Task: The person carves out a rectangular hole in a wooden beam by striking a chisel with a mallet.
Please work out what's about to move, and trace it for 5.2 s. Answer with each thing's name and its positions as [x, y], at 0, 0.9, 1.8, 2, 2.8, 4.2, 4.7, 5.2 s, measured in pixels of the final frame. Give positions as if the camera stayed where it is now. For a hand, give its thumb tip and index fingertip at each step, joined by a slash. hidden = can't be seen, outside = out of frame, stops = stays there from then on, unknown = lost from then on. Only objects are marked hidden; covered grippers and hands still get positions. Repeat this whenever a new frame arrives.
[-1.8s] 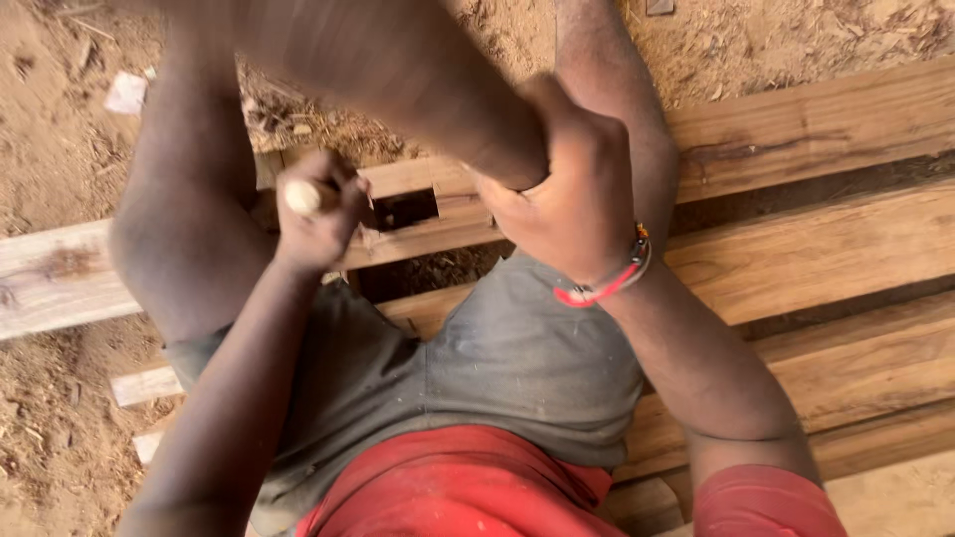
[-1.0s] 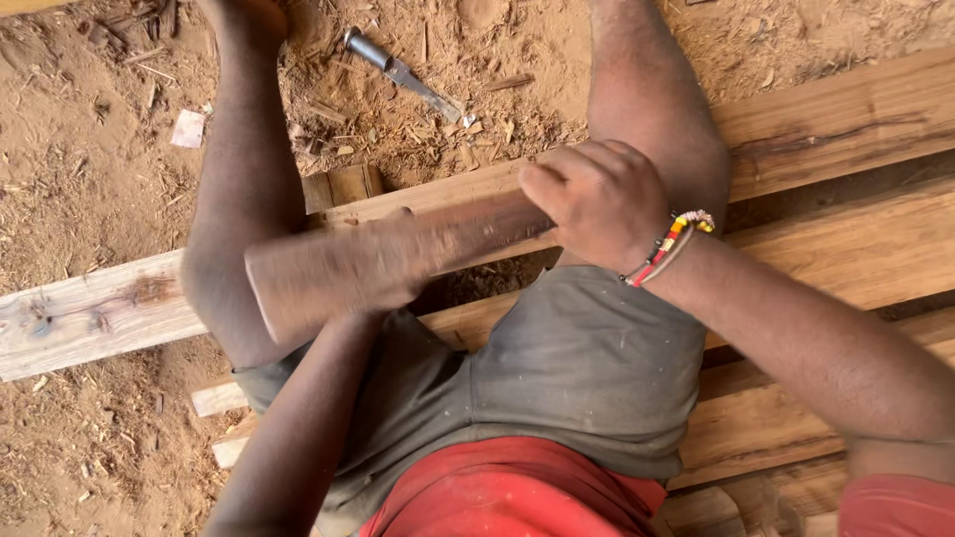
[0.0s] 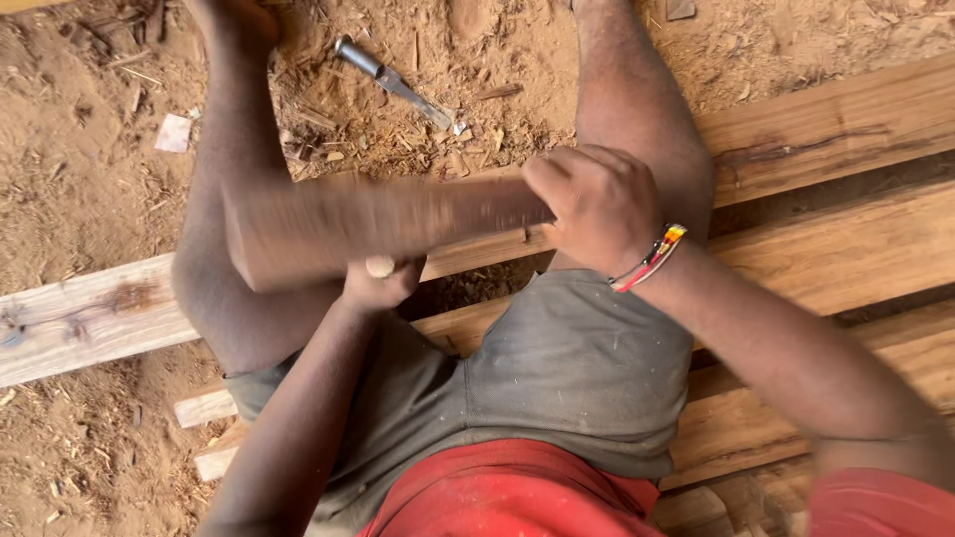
wooden mallet: [410, 219] [410, 240] [482, 77] [418, 226] [425, 215] [416, 201] [399, 214] [385, 193]
left hand: [413, 255]/[411, 241] [430, 232]/[420, 233] [412, 235]/[409, 230] [394, 234]/[398, 226] [424, 233]/[423, 221] [423, 255]/[425, 242] [438, 241]/[439, 227] [439, 236]/[441, 223]
right hand: [537, 182]/[537, 176] [534, 210]/[526, 190] [442, 194]/[455, 165] [458, 186]/[450, 163] [474, 189]/[469, 165] [461, 186]/[463, 138] [433, 183]/[437, 148] [444, 137]/[441, 108]

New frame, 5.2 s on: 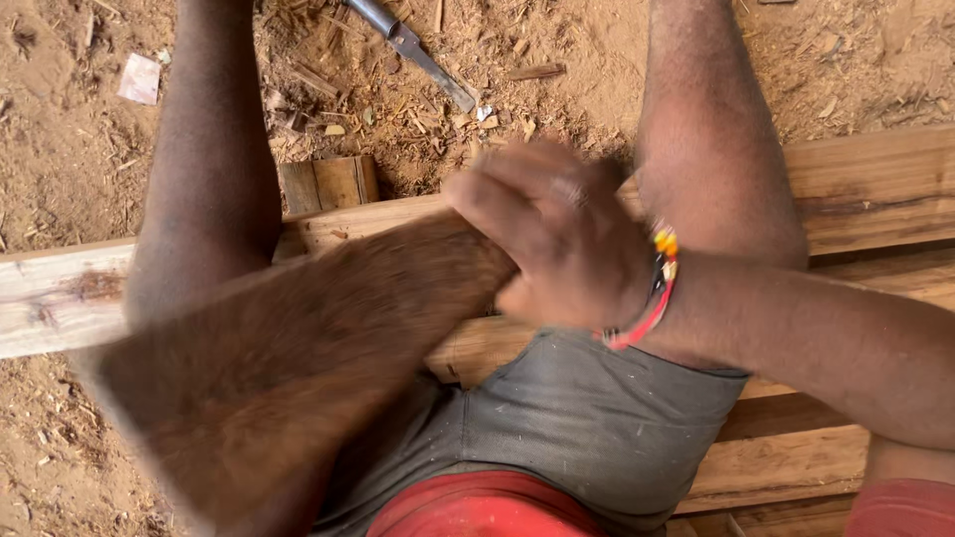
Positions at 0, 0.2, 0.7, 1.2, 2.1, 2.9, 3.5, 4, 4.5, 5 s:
wooden mallet: [366, 321] [404, 290] [392, 318] [396, 323] [390, 388] [373, 408] [382, 445] [539, 381] [644, 516] [615, 520]
chisel with pale wooden handle: hidden hidden hidden hidden hidden hidden hidden [436, 354] [456, 324] [479, 320]
left hand: [431, 274]/[435, 258] [437, 269]/[439, 251] [438, 266]/[442, 248] [421, 269]/[425, 248] [416, 270]/[419, 247] [434, 293]/[441, 268] [418, 316]/[419, 294] [458, 362]/[435, 345] [505, 343]/[488, 331] [516, 335]/[503, 331]
right hand: [449, 233]/[448, 201] [436, 232]/[426, 222] [441, 245]/[438, 233] [445, 249]/[442, 236] [484, 316]/[449, 311] [467, 339]/[435, 331] [476, 381]/[443, 364] [550, 382]/[559, 346] [841, 477]/[782, 398] [648, 408]/[711, 345]

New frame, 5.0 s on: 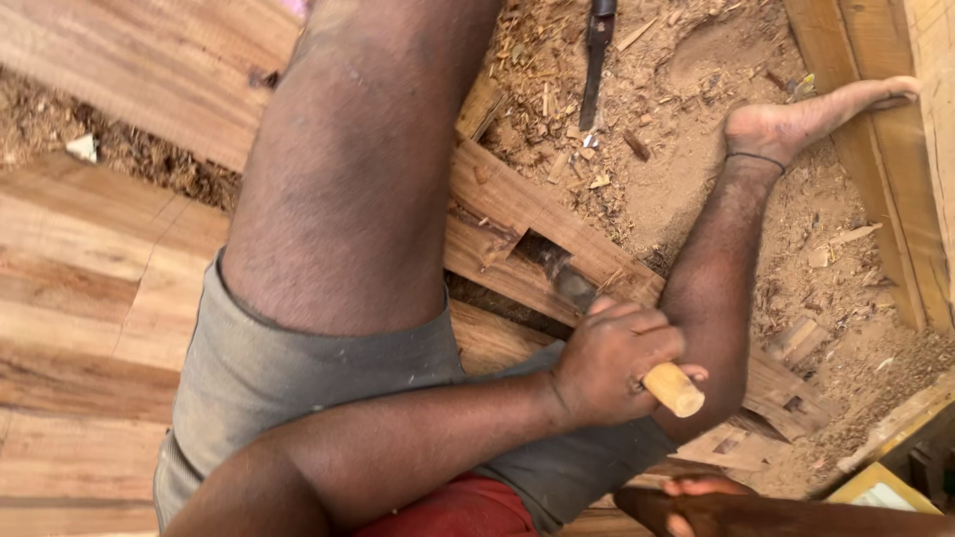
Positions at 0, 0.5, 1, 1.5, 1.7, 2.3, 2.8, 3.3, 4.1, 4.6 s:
wooden mallet: [761, 518] [700, 429] [746, 465] [694, 420] [635, 406] [659, 349] [650, 180] stops
chisel with pale wooden handle: [619, 336] [609, 322] [608, 317] [612, 317] [577, 304] [647, 278] [658, 279] [652, 286] [572, 337] [569, 333]
left hand: [694, 370]/[657, 357] [682, 361]/[661, 339] [682, 352]/[660, 337] [666, 339]/[662, 320] [659, 347]/[655, 323] [669, 296]/[684, 265] [665, 317]/[693, 276] [679, 327]/[660, 307] [593, 405]/[579, 386] [592, 400]/[578, 379]
right hand: [681, 439]/[724, 411] [644, 465]/[713, 439] [637, 459]/[684, 452] [620, 454]/[678, 430] [600, 441]/[661, 422] [661, 382]/[649, 352] [640, 270]/[651, 252] [633, 273]/[641, 262] [539, 264]/[548, 246] [534, 261]/[545, 243]

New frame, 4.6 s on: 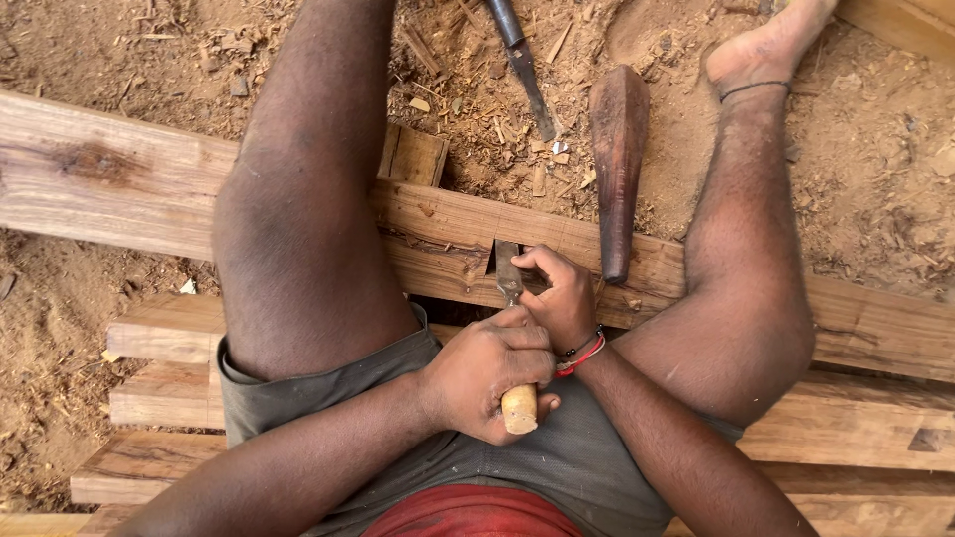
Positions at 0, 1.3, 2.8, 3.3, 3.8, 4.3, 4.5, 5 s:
chisel with pale wooden handle: [515, 343] [515, 345] hidden [541, 313] [532, 306] [521, 298] [519, 282] [536, 298]
left hand: [551, 408]/[532, 387] [551, 411]/[532, 389] [585, 341]/[592, 317] [567, 331]/[591, 309] [563, 330]/[588, 298] [578, 308]/[540, 309] [574, 287]/[537, 293] [586, 312]/[558, 313]
right hand: [515, 280]/[517, 262] [512, 283]/[522, 269] [503, 415]/[523, 361] [505, 359]/[516, 344] [474, 276]/[502, 279] [704, 348]/[669, 315] [683, 345]/[647, 315] [735, 436]/[691, 378]

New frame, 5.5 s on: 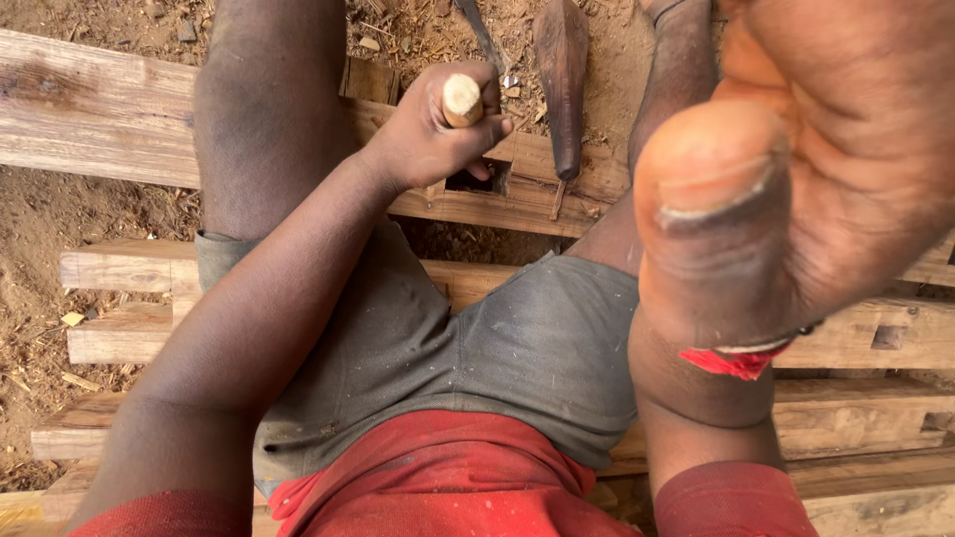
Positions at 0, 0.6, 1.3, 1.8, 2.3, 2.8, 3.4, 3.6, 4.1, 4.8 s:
chisel with pale wooden handle: [464, 113] [459, 109] [453, 105] [505, 130] [500, 136] [477, 108] [506, 131] [511, 134] [506, 134] [499, 133]
left hand: [508, 120]/[485, 124] [531, 164]/[540, 130] [496, 103]/[471, 110] [540, 144]/[510, 140] [529, 164]/[519, 154] [526, 115]/[504, 112] [549, 145]/[529, 139] [559, 149]/[535, 144] [561, 197]/[577, 144] [543, 146]/[518, 144]
right hand: [645, 109]/[651, 81] [429, 78]/[446, 76] [611, 118]/[575, 107] [652, 126]/[620, 100] [452, 98]/[456, 74] [601, 144]/[573, 123] [766, 210]/[699, 90] [765, 228]/[702, 80] [486, 124]/[484, 103] [623, 173]/[587, 157]

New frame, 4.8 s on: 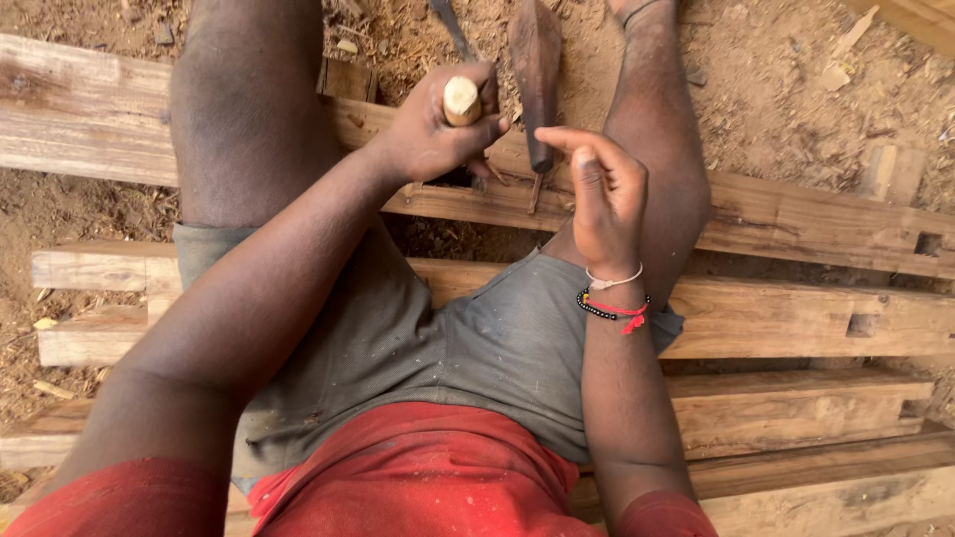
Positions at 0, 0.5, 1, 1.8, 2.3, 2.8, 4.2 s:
left hand: [507, 124]/[483, 123] [511, 124]/[486, 123] [532, 156]/[524, 136] [521, 162]/[529, 135] [523, 144]/[484, 136] [532, 127]/[502, 125] [496, 153]/[506, 121]
right hand: [580, 142]/[548, 131] [566, 141]/[534, 130] [457, 105]/[473, 60] [430, 86]/[449, 100] [635, 151]/[599, 139] [670, 132]/[624, 90] [385, 88]/[433, 96]

